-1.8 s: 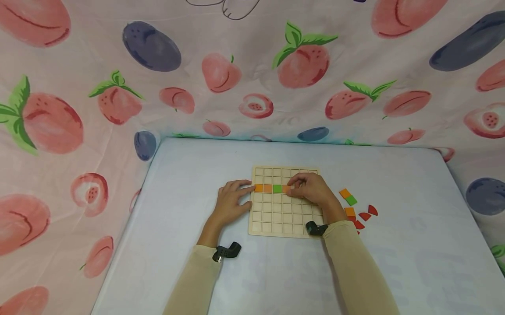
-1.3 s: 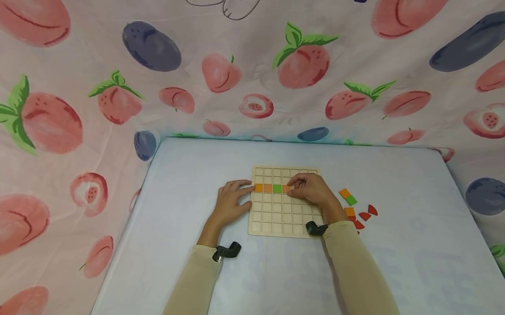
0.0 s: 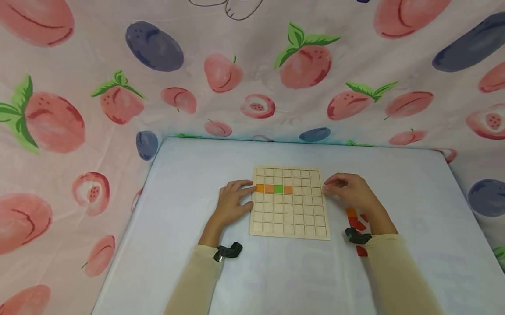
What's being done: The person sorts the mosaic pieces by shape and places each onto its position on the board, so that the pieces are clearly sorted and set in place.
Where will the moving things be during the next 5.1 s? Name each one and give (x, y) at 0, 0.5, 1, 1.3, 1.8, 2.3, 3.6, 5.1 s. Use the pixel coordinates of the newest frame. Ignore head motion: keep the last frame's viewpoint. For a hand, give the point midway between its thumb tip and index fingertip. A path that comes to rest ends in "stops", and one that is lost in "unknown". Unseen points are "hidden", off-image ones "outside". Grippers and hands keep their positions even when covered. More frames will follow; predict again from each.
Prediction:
green square tile: (353, 201) (353, 201) (353, 201) (352, 201) (354, 202) (353, 200) (318, 191) (298, 189)
right hand: (325, 187) (351, 193) (354, 201) (353, 201) (355, 201) (354, 199) (323, 189) (302, 187)

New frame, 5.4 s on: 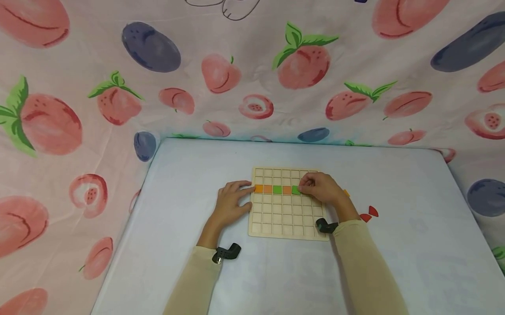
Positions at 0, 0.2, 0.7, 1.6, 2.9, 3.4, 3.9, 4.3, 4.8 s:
right hand: (301, 188) (301, 188) (301, 188) (300, 191) (305, 190) (332, 189) (344, 194) stops

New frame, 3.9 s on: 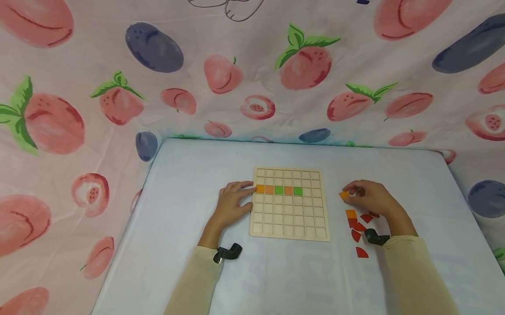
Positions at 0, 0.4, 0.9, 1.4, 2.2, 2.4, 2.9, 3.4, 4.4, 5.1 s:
orange square tile: (345, 195) (344, 197) (343, 200) (338, 196) (320, 192) (315, 190) (310, 190) stops
right hand: (345, 195) (345, 198) (344, 199) (339, 194) (322, 190) (317, 187) (312, 185) (312, 187) (310, 188) (310, 191)

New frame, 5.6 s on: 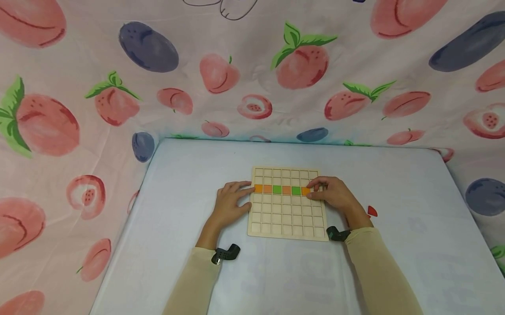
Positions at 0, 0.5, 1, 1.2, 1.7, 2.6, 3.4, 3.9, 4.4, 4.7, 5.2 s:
orange square tile: (348, 214) (348, 214) (348, 214) (348, 214) (347, 211) (338, 196) (323, 190) (316, 188) stops
right hand: (308, 191) (314, 190) (340, 196) (346, 205) (349, 210) (340, 194) (324, 188) (319, 186) stops

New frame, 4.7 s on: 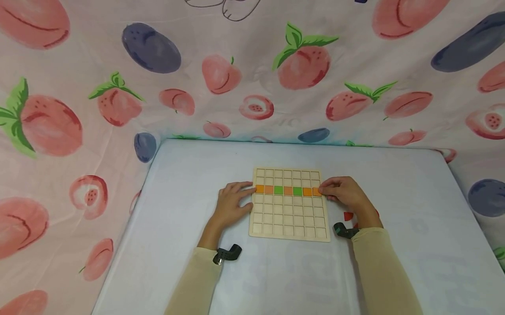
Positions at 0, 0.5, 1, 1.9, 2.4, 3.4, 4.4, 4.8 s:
red quarter-circle tile: (377, 214) (377, 214) hidden hidden hidden (374, 211) (370, 211) (352, 204)
right hand: (320, 188) (320, 189) (319, 191) (320, 192) (329, 192) (371, 209) (366, 210) (350, 202)

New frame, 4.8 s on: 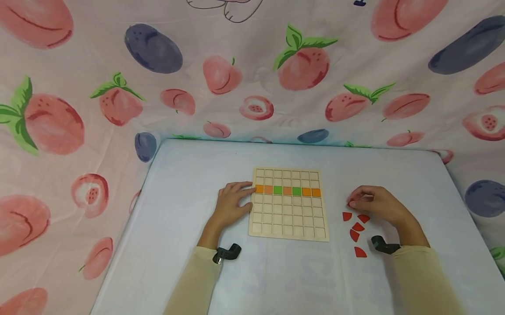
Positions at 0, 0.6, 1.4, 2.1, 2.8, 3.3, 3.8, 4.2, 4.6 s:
red quarter-circle tile: (351, 204) (314, 193) (279, 194) (260, 197) stops
right hand: (348, 202) (315, 193) (277, 193) (263, 193) (262, 195) stops

